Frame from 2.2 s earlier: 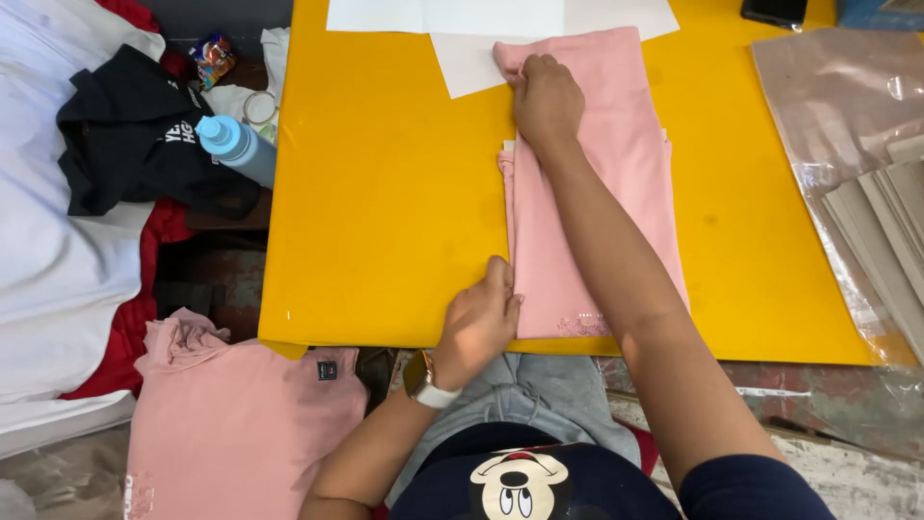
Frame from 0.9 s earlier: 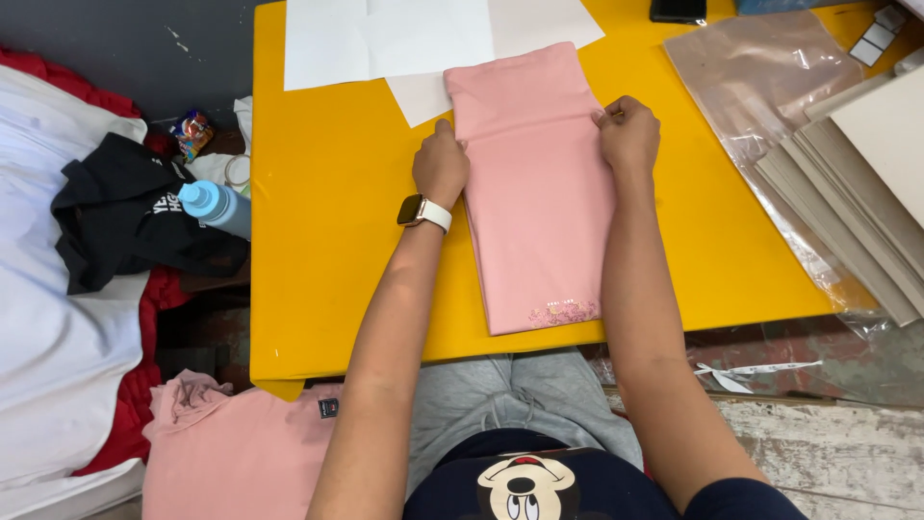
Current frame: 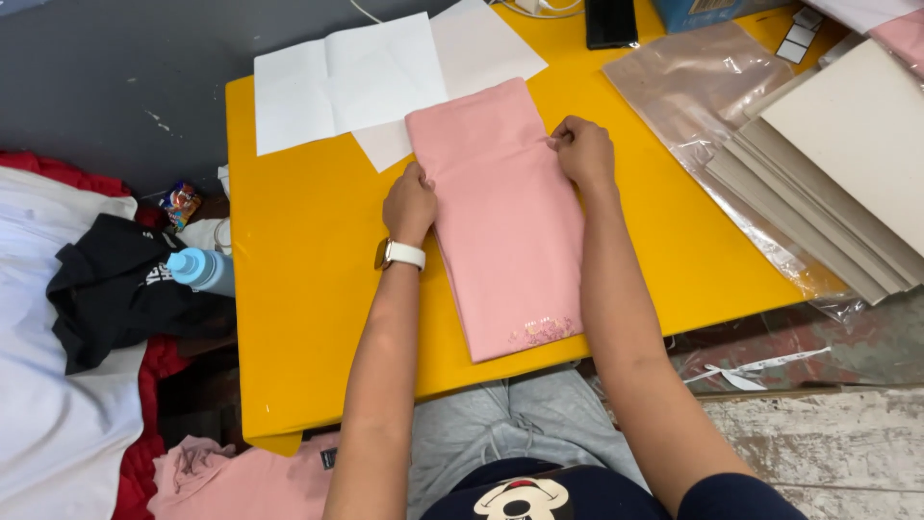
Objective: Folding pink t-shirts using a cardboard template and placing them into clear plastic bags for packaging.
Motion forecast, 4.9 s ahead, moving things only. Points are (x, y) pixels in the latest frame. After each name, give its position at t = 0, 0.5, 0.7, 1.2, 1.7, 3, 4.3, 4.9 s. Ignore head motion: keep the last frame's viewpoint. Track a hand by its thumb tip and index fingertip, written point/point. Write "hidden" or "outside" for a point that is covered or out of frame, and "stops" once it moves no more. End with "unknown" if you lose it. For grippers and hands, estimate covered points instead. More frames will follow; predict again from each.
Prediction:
pink t-shirt with hang tags: (498, 220) (493, 203) (487, 132) (541, 199) (547, 207) (525, 194) (514, 190) (510, 189)
left hand: (429, 181)/(425, 181) (413, 149)/(398, 148) (382, 49)/(342, 56) (504, 280)/(488, 264) (532, 273)/(530, 255) (531, 283)/(530, 279) (606, 238)/(588, 221) (608, 232)/(606, 221)
right hand: (553, 140)/(554, 137) (547, 131)/(549, 129) (572, 14)/(574, 8) (651, 221)/(661, 210) (579, 306)/(577, 299) (547, 284)/(542, 280) (566, 213)/(567, 210) (625, 251)/(622, 252)

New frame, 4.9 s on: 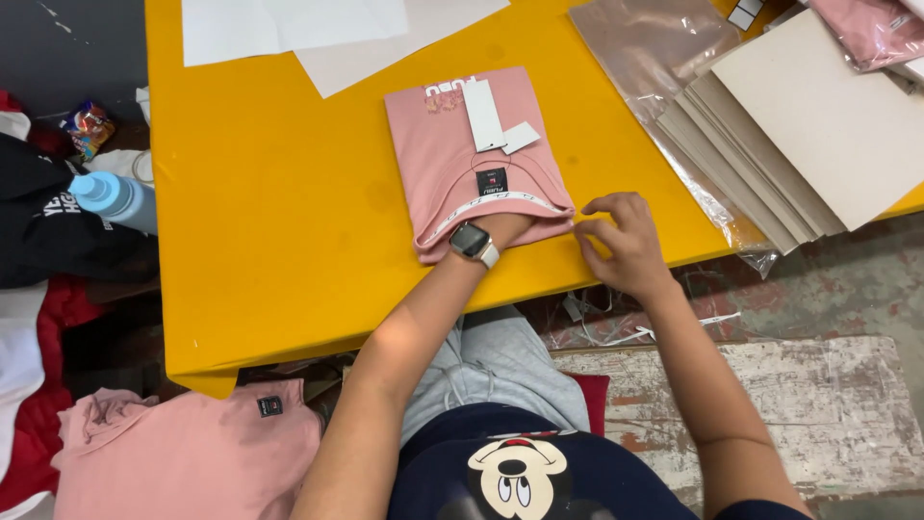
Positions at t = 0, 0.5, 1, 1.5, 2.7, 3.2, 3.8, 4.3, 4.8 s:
pink t-shirt with hang tags: (474, 159) (480, 169) (479, 170) (487, 186) (484, 184) (478, 193) (481, 190) (489, 179) (547, 201)
left hand: (567, 212)/(566, 201) (571, 218)/(570, 199) (426, 261)/(422, 252) (426, 304)/(428, 287) (465, 273)/(459, 256) (517, 261)/(529, 249) (524, 282)/(537, 251) (534, 257)/(521, 239) (570, 206)/(568, 197)
right hand: (583, 230)/(580, 231) (581, 225)/(589, 240) (579, 223)/(582, 224) (570, 267)/(590, 242) (582, 235)/(583, 201) (568, 261)/(581, 255) (618, 243)/(614, 254) (564, 298)/(557, 259) (597, 247)/(613, 216)

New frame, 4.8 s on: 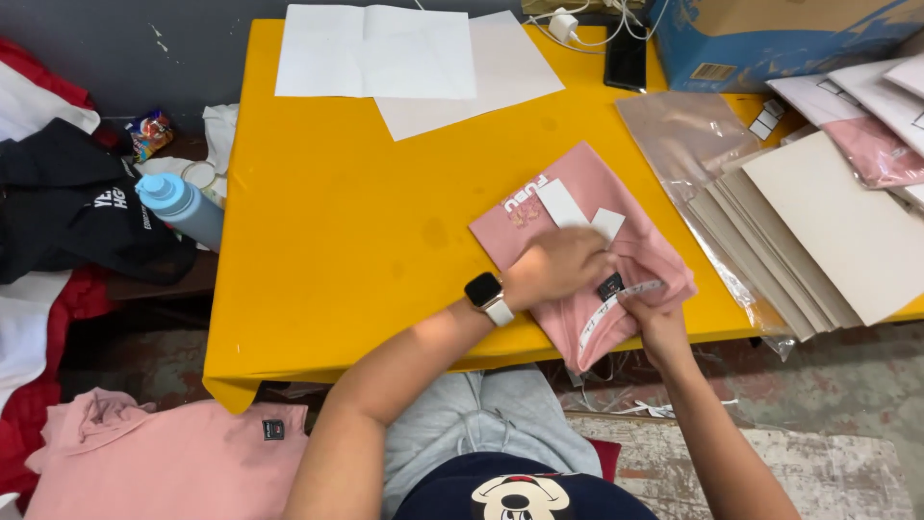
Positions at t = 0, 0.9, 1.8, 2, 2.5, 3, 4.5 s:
pink t-shirt with hang tags: (585, 253) (616, 259) (533, 237) (530, 237) (512, 245) (509, 249) (522, 250)
thin white paper sheet: (469, 79) (432, 210) (409, 220) (410, 221) (407, 214) (424, 209) (497, 196)
left hand: (613, 260)/(607, 252) (426, 296)/(438, 256) (385, 271)/(387, 235) (387, 271)/(387, 234) (360, 228)/(320, 224) (389, 222)/(387, 213) (500, 279)/(514, 254)
right hand: (622, 304)/(639, 277) (671, 282)/(662, 257) (589, 239)/(581, 222) (582, 238)/(578, 221) (551, 199)/(569, 200) (518, 226)/(520, 197) (531, 210)/(537, 203)

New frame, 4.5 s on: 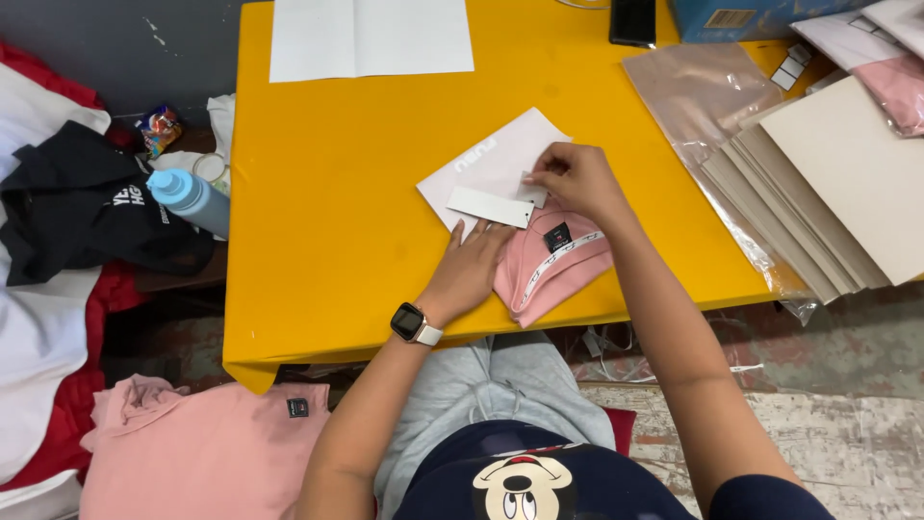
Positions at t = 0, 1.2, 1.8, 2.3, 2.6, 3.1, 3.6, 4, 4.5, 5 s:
pink t-shirt with hang tags: (523, 224) (525, 227) (529, 231) (546, 267) (552, 274) stops
thin white paper sheet: (491, 170) (500, 177) (507, 179) (534, 210) (541, 220) stops
clear plastic bag: (705, 116) (705, 116) (705, 116) (711, 100) (711, 96) (656, 75) (487, 42) (454, 59) (483, 63) (494, 71)
left hand: (502, 255)/(515, 229) (496, 259)/(508, 246) (519, 193)/(499, 159) (539, 224)/(526, 188) (543, 230)/(535, 192) (590, 153)/(562, 106) (442, 52)/(417, 42) (455, 133)/(460, 133) (450, 127)/(466, 110) (456, 137)/(467, 132)
right hand: (530, 182)/(535, 175) (544, 232)/(541, 195) (490, 166)/(488, 142) (622, 92)/(654, 59) (652, 76)/(653, 80) (612, 54)/(624, 53) (525, 27)/(519, 56) (508, 128)/(497, 107) (532, 111)/(524, 107) (537, 115)/(544, 113)

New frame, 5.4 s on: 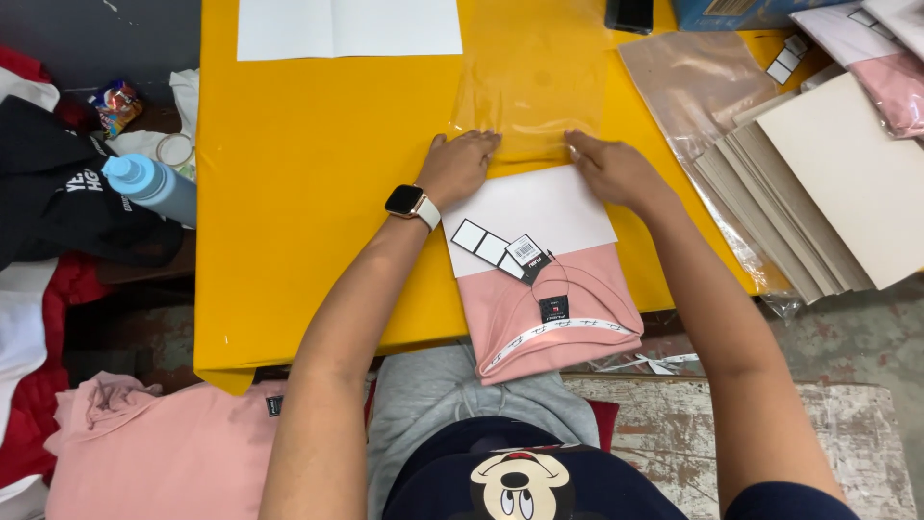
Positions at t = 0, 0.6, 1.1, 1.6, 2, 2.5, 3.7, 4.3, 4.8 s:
clear plastic bag: (531, 79) (540, 100) (535, 103) (495, 141) (489, 123) (523, 138) (512, 69) (523, 60) (535, 79)
left hand: (485, 153)/(502, 140) (448, 177)/(456, 172) (443, 161)/(450, 163) (422, 237)/(434, 242) (458, 231)/(468, 227) (459, 224)/(473, 208) (456, 119)/(470, 116) (462, 119)/(475, 107) (459, 134)/(470, 130)
right hand: (577, 154)/(568, 137) (564, 206)/(552, 177) (551, 231)/(549, 176) (575, 238)/(543, 217) (590, 153)/(566, 145) (598, 218)/(589, 212) (564, 109)/(548, 108) (555, 113)/(565, 87) (584, 147)/(568, 136)

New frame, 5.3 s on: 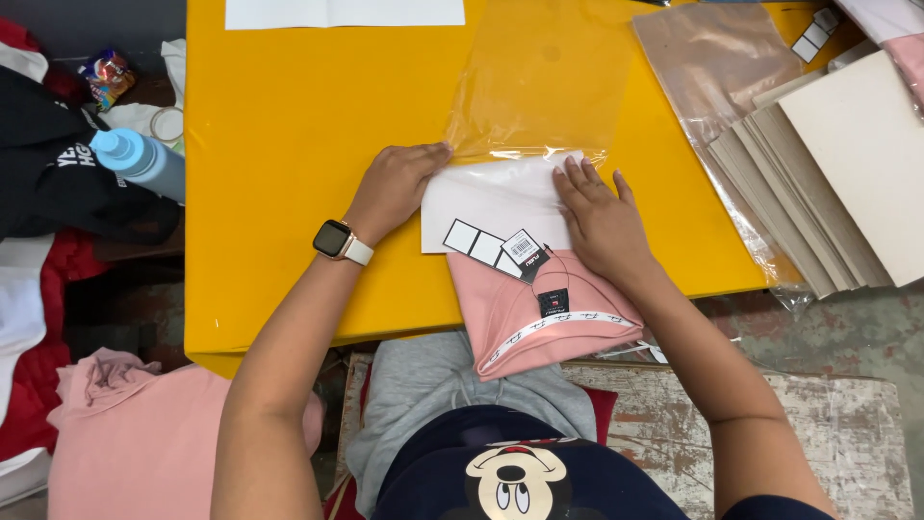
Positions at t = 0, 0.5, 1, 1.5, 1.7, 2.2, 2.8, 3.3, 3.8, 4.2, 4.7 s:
thin white paper sheet: (508, 205) (511, 211) (507, 207) (523, 205) (523, 205) (523, 205) (523, 205) (520, 207) (527, 212) stops
clear plastic bag: (540, 79) (528, 91) (500, 113) (485, 114) (483, 103) (487, 62) (513, 73) (522, 89) (537, 79) (523, 58) (490, 55)
left hand: (435, 166)/(456, 158) (427, 185)/(441, 182) (410, 205)/(417, 212) (443, 243)/(448, 230) (479, 227)/(484, 203) (455, 122)/(468, 113) (486, 142)/(490, 149) (465, 187)/(480, 177) (488, 161)/(505, 145) (496, 108)/(506, 98) (534, 112)/(543, 104)
right hand: (565, 208)/(553, 173) (578, 221)/(562, 205) (565, 216)/(550, 201) (594, 182)/(580, 171) (577, 164)/(572, 160) (572, 98)/(572, 99) (583, 129)/(578, 125) (585, 216)/(562, 187) (594, 152)/(598, 143) (571, 158)/(558, 152) (508, 95)/(506, 76)

